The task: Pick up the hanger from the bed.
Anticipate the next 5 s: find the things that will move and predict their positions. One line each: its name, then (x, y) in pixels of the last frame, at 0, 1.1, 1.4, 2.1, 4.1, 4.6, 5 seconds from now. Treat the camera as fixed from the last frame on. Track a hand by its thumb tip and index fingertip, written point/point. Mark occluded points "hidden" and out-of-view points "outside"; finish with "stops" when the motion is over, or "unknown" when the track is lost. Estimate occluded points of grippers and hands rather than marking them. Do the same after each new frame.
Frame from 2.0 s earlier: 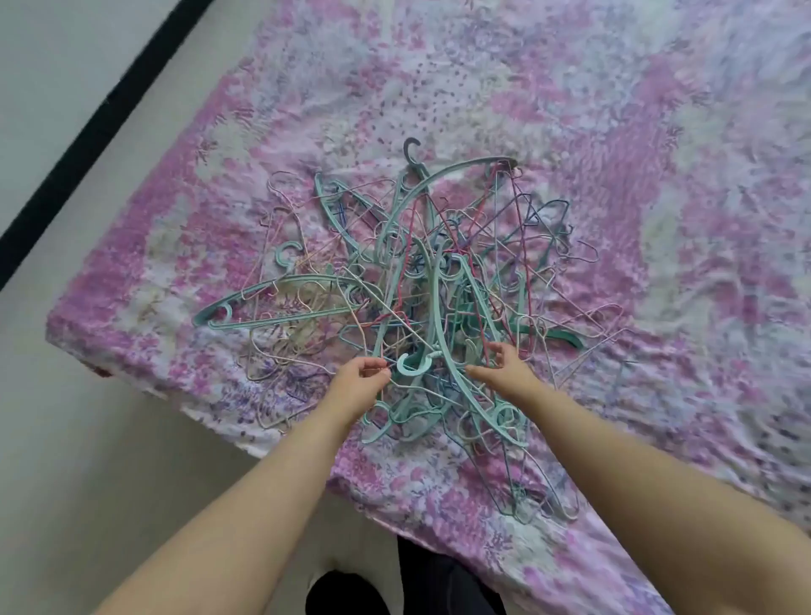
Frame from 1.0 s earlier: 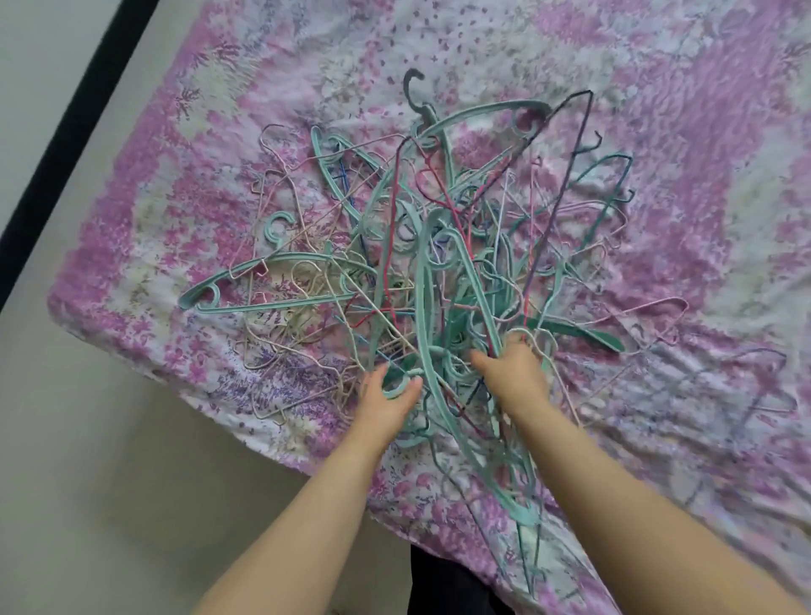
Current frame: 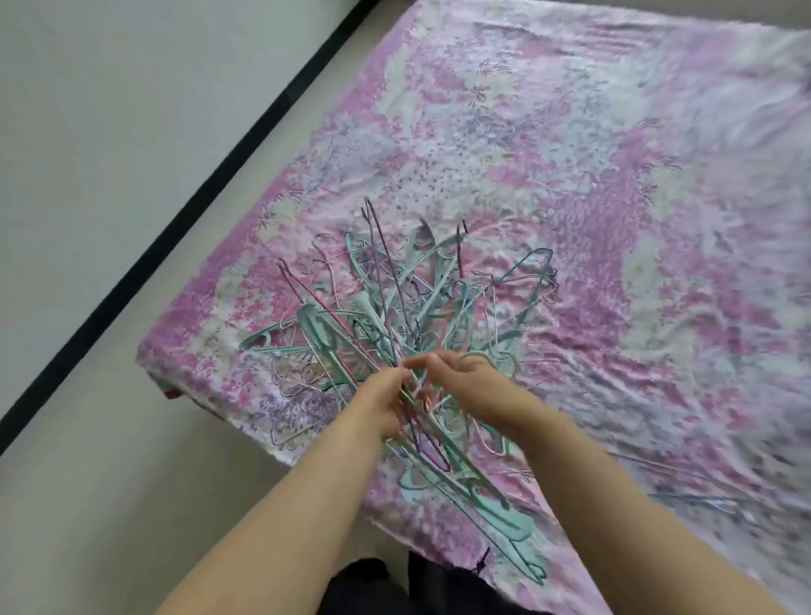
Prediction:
bunch of assorted hangers: (408, 393) (342, 435) (278, 458) outside hidden hidden hidden
left hand: (411, 380)/(422, 372) (349, 407)/(372, 427) (269, 470)/(304, 522) outside/(425, 599) unknown
right hand: (421, 359)/(402, 366) (637, 402)/(621, 358) (653, 480)/(609, 473) outside (250, 586)/(255, 584) outside unknown

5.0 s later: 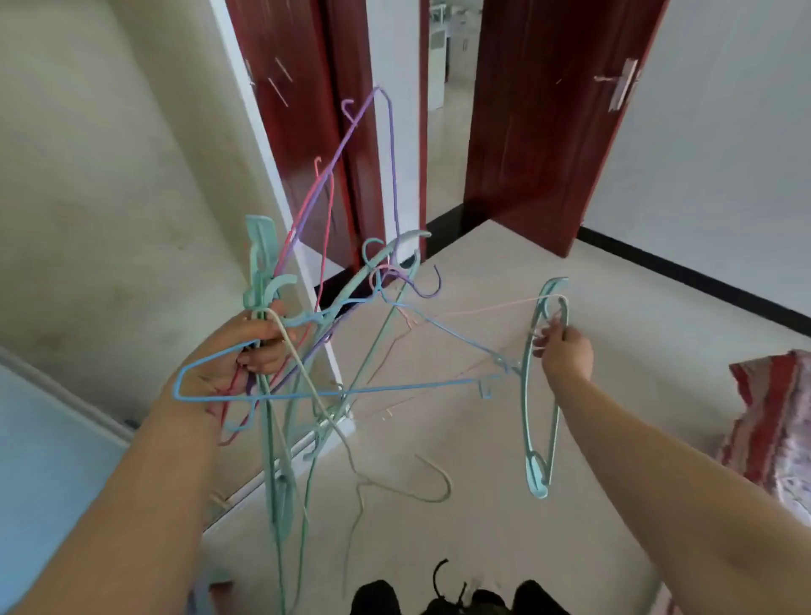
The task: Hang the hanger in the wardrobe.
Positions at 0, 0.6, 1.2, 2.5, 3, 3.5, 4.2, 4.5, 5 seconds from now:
bunch of assorted hangers: hidden (146, 364) (124, 369) (123, 327) (112, 323) (140, 296) (122, 262) (97, 253) (59, 216)
wide teal plastic hanger: (541, 387) (454, 307) (329, 318) (180, 251) (157, 236) (206, 248) (212, 215) (200, 164) (97, 28)
blue wire hanger: hidden (205, 341) (179, 337) (155, 291) (148, 299) (165, 276) (152, 248) (126, 230) (97, 194)
cream wire hanger: hidden (211, 430) (200, 412) (190, 367) (179, 365) (234, 328) (211, 306) (188, 295) (163, 254)
light pink wire hanger: hidden (262, 313) (195, 303) (163, 267) (155, 270) (146, 249) (134, 223) (129, 212) (101, 186)
wide teal plastic hanger: hidden (192, 327) (126, 317) hidden hidden hidden hidden hidden hidden
right hand: (555, 316)/(538, 338) (409, 302)/(414, 305) (275, 262)/(284, 267) (122, 188)/(149, 218) (126, 201)/(114, 174) (238, 258)/(242, 248) (239, 252)/(233, 233) (217, 192)/(217, 191) (107, 20)/(107, 34)

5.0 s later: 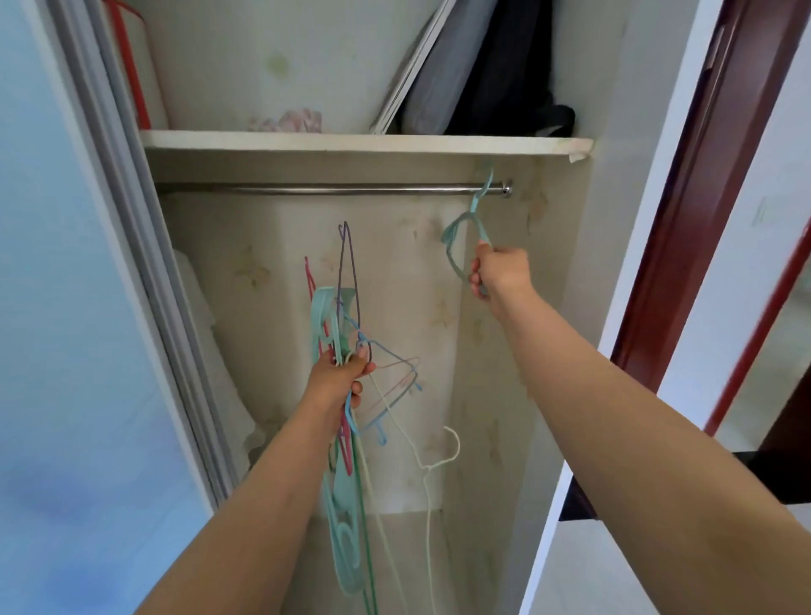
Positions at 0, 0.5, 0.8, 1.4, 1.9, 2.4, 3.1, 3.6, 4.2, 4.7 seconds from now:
bunch of assorted hangers: (342, 399) (325, 392) (327, 388) (334, 405) (336, 414) (346, 425) (344, 417) (356, 424) (359, 407) (354, 411)
wide teal plastic hanger: (466, 243) (489, 259) stops
blue wire hanger: (383, 387) (369, 372) (368, 366) (373, 386) (380, 402) (389, 417) (393, 479) (397, 487) (417, 502) (408, 516)
cream wire hanger: (405, 482) (397, 478) (408, 473) (424, 467) (419, 489) (389, 533) (399, 482) (413, 503) (412, 487) (408, 479)
light pink wire hanger: (390, 380) (375, 363) (378, 355) (373, 402) (390, 412) hidden hidden hidden (433, 487) (412, 487)
left hand: (365, 349)/(361, 352) (344, 343)/(341, 350) (339, 341)/(339, 351) (360, 352)/(359, 354) (362, 356)/(361, 362) (386, 392)/(384, 398) (371, 381)/(368, 391) (375, 387)/(372, 401) (383, 371)/(378, 378) (378, 365)/(375, 372)
right hand: (482, 244)/(477, 258) (497, 273)/(492, 278) (454, 385)/(483, 389) (464, 429)/(459, 460) (448, 454)/(445, 495) (376, 412)/(383, 427) (427, 523)/(426, 509) (429, 553)/(427, 526) (448, 575)/(445, 554) (456, 601)/(450, 601)

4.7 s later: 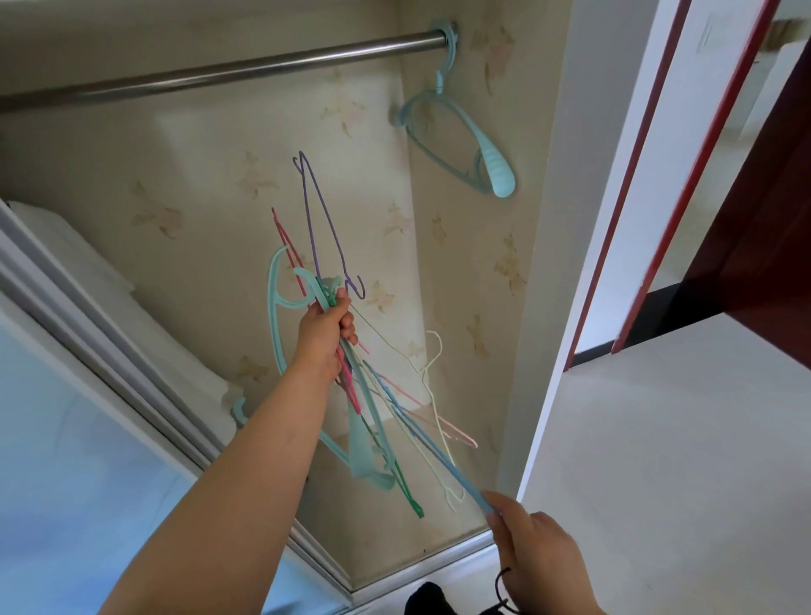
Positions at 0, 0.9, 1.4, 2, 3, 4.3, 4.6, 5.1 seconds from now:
bunch of assorted hangers: (336, 349) (318, 361) (309, 353) (315, 318) (311, 350) (306, 341) stops
blue wire hanger: (424, 437) (463, 368) (447, 284) (417, 148) (442, 167) stops
cream wire hanger: (412, 399) (386, 404) (372, 399) (383, 370) (411, 357) (401, 336) (399, 319) (367, 233)
light pink wire hanger: (418, 406) (389, 422) (377, 415) (396, 385) (395, 402) (380, 409) (371, 413) (357, 419)
left hand: (348, 293)/(347, 301) (328, 320)/(328, 323) (322, 315)/(318, 312) (318, 260)/(319, 267) (292, 268)/(314, 280) (286, 278)/(289, 286) (288, 277)/(293, 283) (305, 282)/(310, 285)
right hand: (492, 500)/(484, 499) (543, 295)/(540, 308) (508, 255)/(503, 262) (459, 152)/(456, 155) (470, 347)/(458, 366) (483, 395)/(478, 412) (513, 353)/(523, 403) (461, 290)/(452, 328)

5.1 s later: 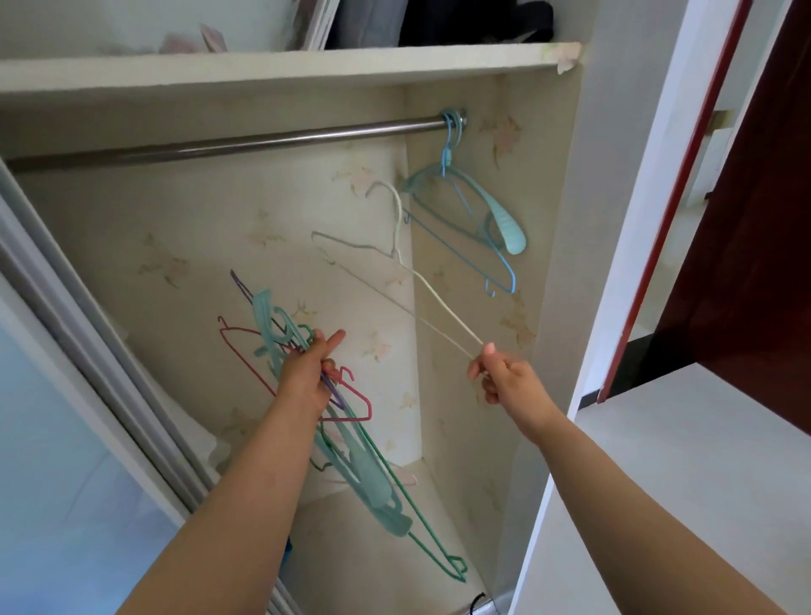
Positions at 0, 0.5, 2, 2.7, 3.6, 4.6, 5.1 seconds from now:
bunch of assorted hangers: (323, 393) (314, 381) (293, 399) (318, 419) (288, 431) (295, 420) (305, 383)
cream wire hanger: (403, 289) (422, 207) (455, 231) stops
light pink wire hanger: (374, 474) (376, 403) (383, 424) (416, 448) (422, 397) (406, 389) (406, 233)
left hand: (323, 333)/(327, 335) (330, 325)/(323, 329) (324, 367)/(313, 377) (353, 375)/(346, 385) (310, 368)/(301, 368) (323, 364)/(308, 359) (311, 313)/(310, 327)
right hand: (482, 341)/(473, 379) (450, 228)/(445, 257) (381, 403)/(373, 404) (406, 412)/(391, 414) (490, 444)/(513, 440) (465, 407)/(459, 435) (449, 240)/(454, 259)

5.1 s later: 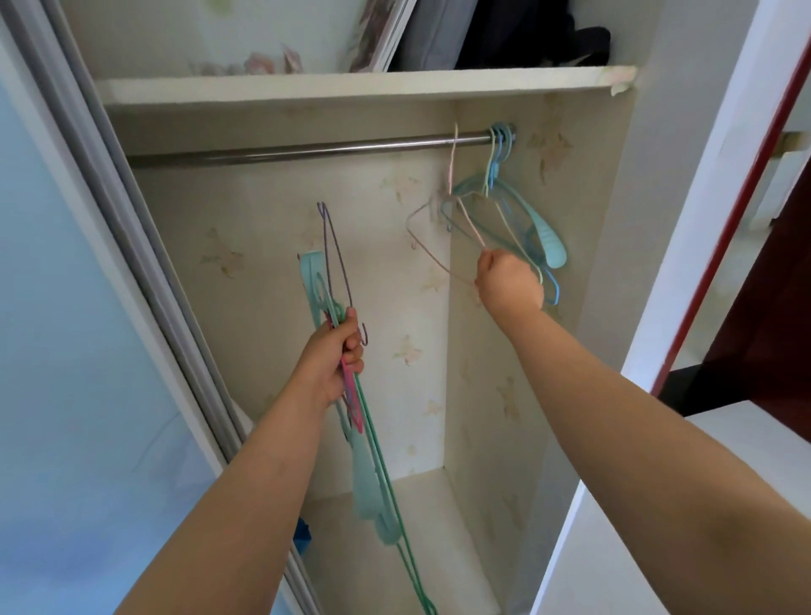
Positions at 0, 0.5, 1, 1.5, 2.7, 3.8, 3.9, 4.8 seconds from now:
bunch of assorted hangers: (345, 374) (345, 378) (384, 396) (380, 401) (344, 399) (363, 390) (360, 385) (351, 382)
light pink wire hanger: (450, 241) (496, 244) stops
wide teal plastic hanger: hidden (374, 428) (413, 439) (438, 411) (465, 398) (463, 403) (468, 377) (484, 219)
left hand: (355, 310)/(353, 322) (345, 321)/(365, 322) (392, 338)/(395, 349) (376, 341)/(393, 340) (367, 348)/(368, 352) (370, 336)/(373, 347) (367, 330)/(368, 344) (365, 322)/(359, 336)
right hand: (491, 250)/(494, 269) (512, 315)/(539, 299) (394, 387)/(381, 387) (416, 362)/(412, 376) (461, 404)/(452, 387) (485, 409)/(485, 432) (493, 384)/(491, 408) (500, 197)/(491, 226)

